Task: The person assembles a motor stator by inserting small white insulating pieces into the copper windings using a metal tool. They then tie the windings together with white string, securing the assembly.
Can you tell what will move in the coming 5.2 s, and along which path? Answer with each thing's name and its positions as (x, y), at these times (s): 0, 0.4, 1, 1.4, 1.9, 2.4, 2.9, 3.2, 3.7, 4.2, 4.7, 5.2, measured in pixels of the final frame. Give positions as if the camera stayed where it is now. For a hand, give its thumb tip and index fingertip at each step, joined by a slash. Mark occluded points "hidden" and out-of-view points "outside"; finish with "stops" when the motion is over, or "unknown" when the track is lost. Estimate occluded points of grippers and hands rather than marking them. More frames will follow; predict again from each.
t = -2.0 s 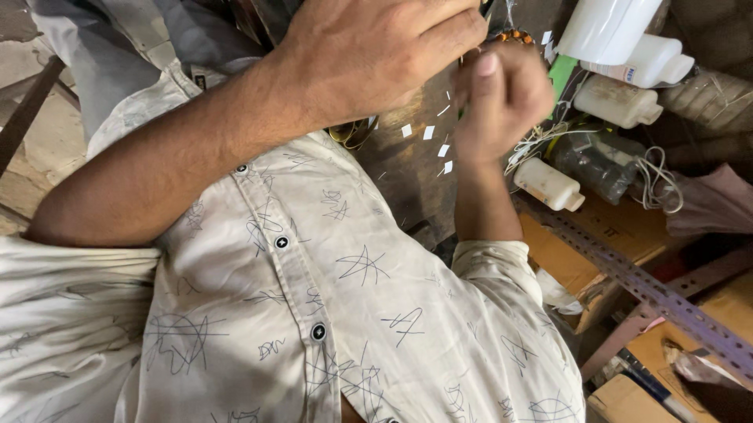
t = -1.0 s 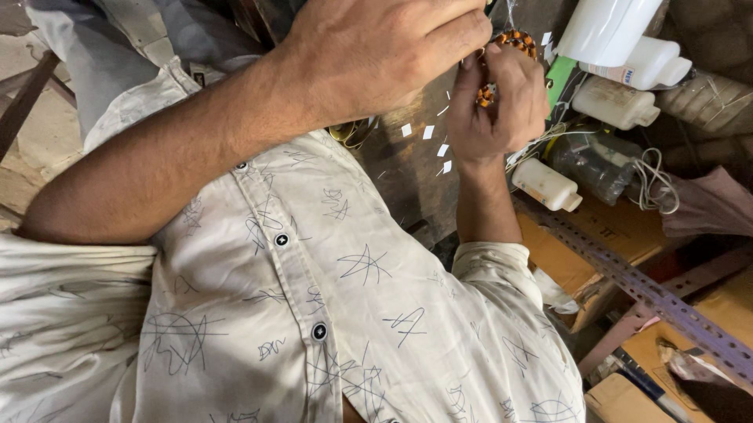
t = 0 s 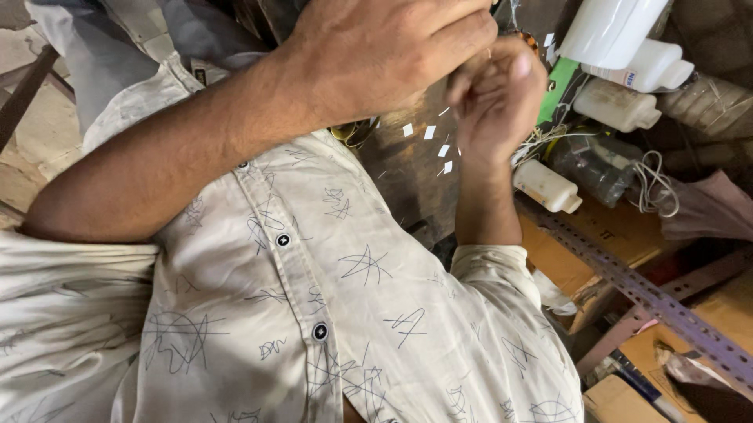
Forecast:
left hand: (453, 42)/(453, 36) (452, 43)/(459, 30) (442, 50)/(457, 41) outside outside outside (392, 17)/(422, 1) outside outside outside (411, 13)/outside (415, 10)/outside
right hand: (498, 60)/(481, 56) (486, 53)/(494, 46) (516, 39)/(490, 79) (426, 24)/(455, 1) (415, 0)/outside outside (402, 29)/(421, 23) (407, 19)/(430, 13) (406, 15)/(437, 6) (410, 9)/outside (413, 12)/(437, 5) (410, 13)/(434, 8)

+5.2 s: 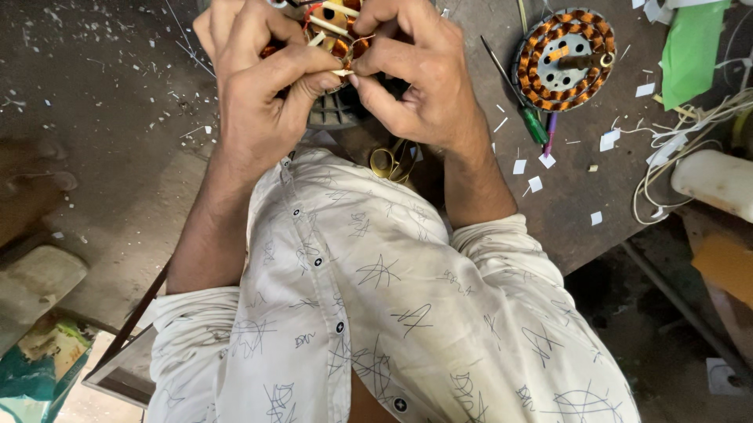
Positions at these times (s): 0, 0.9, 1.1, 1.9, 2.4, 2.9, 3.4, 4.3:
copper-wound stator with brass-coloured centre and lead wires: (304, 15) (306, 20) (305, 19) (293, 20) (291, 15) (306, 18) (305, 17) (313, 32)
left hand: (340, 79)/(335, 60) (327, 76)/(332, 68) (347, 83)/(332, 67) (281, 26)/(269, 10) (297, 23)/(286, 23) (318, 52)/(308, 48) (315, 67)/(307, 60) (315, 69)/(310, 56)
right hand: (356, 78)/(368, 68) (354, 80)/(360, 61) (348, 79)/(359, 61) (344, 49)/(320, 22) (325, 43)/(330, 25) (352, 53)/(352, 38) (346, 59)/(349, 42) (355, 64)/(350, 52)

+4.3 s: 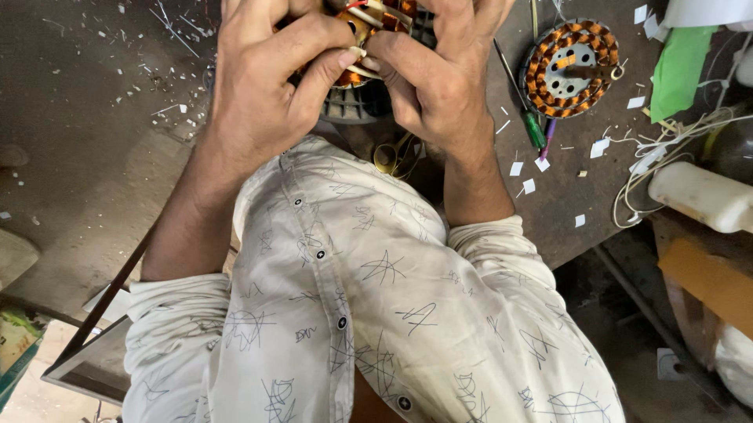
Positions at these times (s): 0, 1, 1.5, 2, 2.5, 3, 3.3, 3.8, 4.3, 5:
copper-wound stator with brass-coloured centre and lead wires: (341, 21) (344, 38) (333, 30) (339, 9) (358, 21) (354, 61) (355, 67) (353, 60) (356, 50) (351, 61)
black ribbed plastic wire reel: (344, 40) (344, 40) (344, 40) (345, 23) (363, 31) (366, 80) stops
left hand: (342, 60)/(340, 47) (346, 66)/(341, 51) (331, 43)/(313, 44) (311, 76)/outside (309, 32)/outside (399, 75)/(389, 52) (398, 59)/(376, 51) (396, 21)/(372, 28) outside (365, 25)/(356, 37)
right hand: (377, 57)/(375, 45) (362, 74)/(372, 51) (348, 59)/(360, 45) outside (465, 37)/outside (421, 57)/(435, 40) (421, 81)/(402, 73) (369, 106)/(375, 87) (391, 93)/(395, 94) (380, 93)/(388, 98)

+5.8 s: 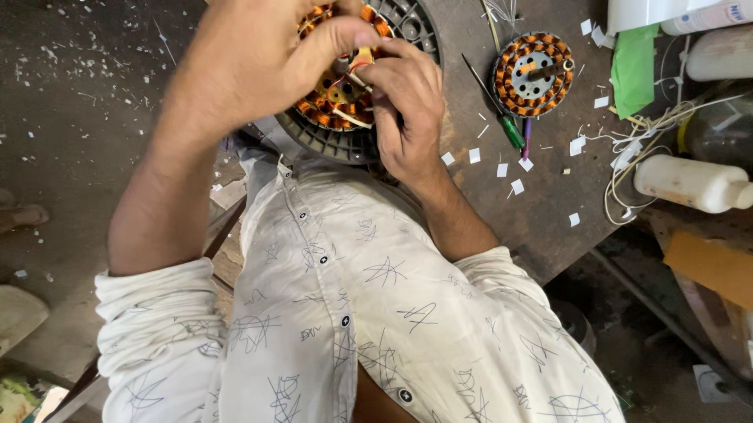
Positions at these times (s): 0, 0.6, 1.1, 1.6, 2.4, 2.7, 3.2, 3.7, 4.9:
copper-wound stator with brass-coloured centre and lead wires: (339, 68) (334, 69) (324, 73) (313, 71) (335, 68) (329, 65) (334, 66) (339, 57) (320, 57)
left hand: (368, 31)/(364, 26) (330, 37)/(325, 53) outside/(321, 45) (321, 3)/(342, 32) (307, 22)/(291, 17) (352, 60)/(338, 36) (343, 56)/(331, 47) (351, 48)/(329, 42) (359, 48)/(328, 49)
right hand: (381, 92)/(363, 72) (360, 100)/(366, 72) (356, 92)/(362, 86) (358, 85)/(369, 80) (381, 80)/(377, 62) (379, 82)/(377, 56) (370, 91)/(366, 68) (373, 94)/(361, 63) (345, 91)/(358, 68)

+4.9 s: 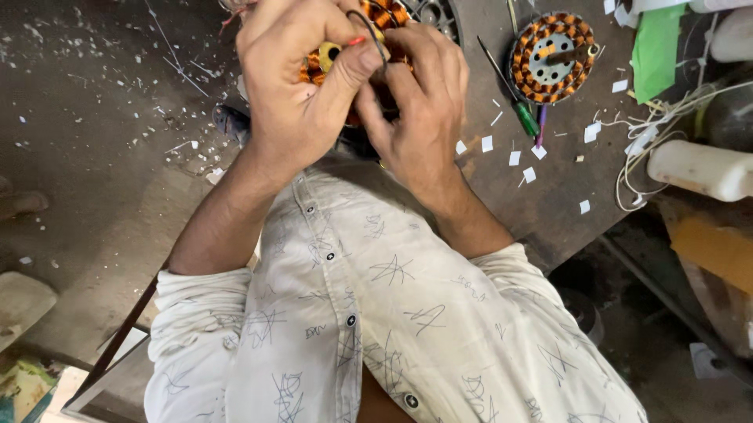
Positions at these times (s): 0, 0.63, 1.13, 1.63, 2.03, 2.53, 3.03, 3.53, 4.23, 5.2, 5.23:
copper-wound stator with brass-coloured centre and lead wires: (351, 59) (365, 55) outside outside stops
spool of white string: hidden hidden hidden outside outside (534, 63) (499, 162) outside outside stops
brass-handled scissors: (445, 111) (445, 111) (445, 111) (445, 111) (445, 111) (445, 111) (445, 111) (445, 111) (444, 100) (461, 48) (462, 47)
length of white string: hidden hidden hidden hidden hidden hidden (276, 94) (350, 93) (358, 115) hidden hidden
left hand: (385, 42)/(350, 42) (354, 44)/(333, 45) outside (194, 80)/(132, 65) (353, 184)/(346, 163) (448, 107)/(451, 101) (68, 41)/(77, 65) (263, 167)/(251, 170) (276, 234)/(269, 221) (301, 242)/(296, 239) (303, 236)/(300, 234)
right hand: (361, 81)/(376, 57) (359, 86)/(372, 72) (309, 47)/outside outside outside (495, 79)/outside (475, 182)/(468, 101) outside (434, 132)/(439, 136) (446, 70)/(461, 72) (445, 79)/(464, 76)

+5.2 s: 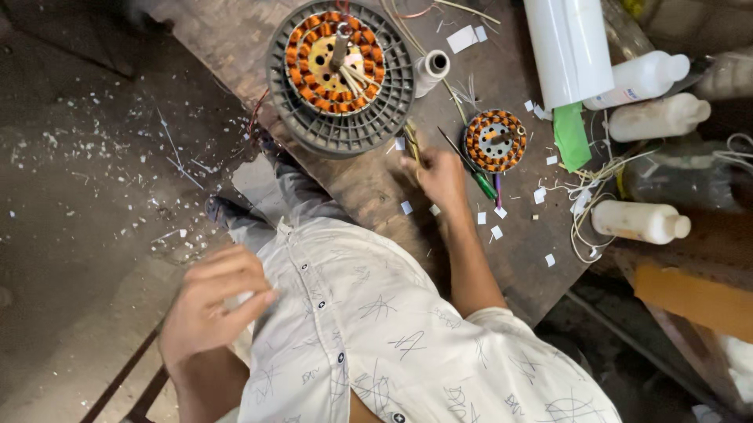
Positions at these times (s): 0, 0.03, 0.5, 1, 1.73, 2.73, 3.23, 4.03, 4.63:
copper-wound stator with brass-coloured centre and lead wires: (334, 62) (334, 62) (334, 62) (337, 52) (308, 28) (361, 109) (362, 91) (357, 108) (361, 110)
brass-handled scissors: (413, 143) (414, 143) (417, 172) (417, 172) (417, 172) (417, 172) (417, 172) (417, 172) hidden
left hand: (279, 296)/(275, 293) (282, 290)/(278, 288) (380, 201)/(369, 198) (392, 142)/(331, 37) (355, 91)/(339, 16) (386, 121)/(376, 109) (342, 55)/(353, 55) (344, 116)/(343, 110) (373, 154)/(374, 139)
right hand: (404, 160)/(416, 162) (404, 166)/(419, 165) (385, 206)/(381, 172) (421, 77)/(416, 68) (390, 98)/(382, 79) (408, 120)/(402, 111) (410, 71)/(407, 63) (387, 113)/(387, 105) (402, 176)/(396, 146)

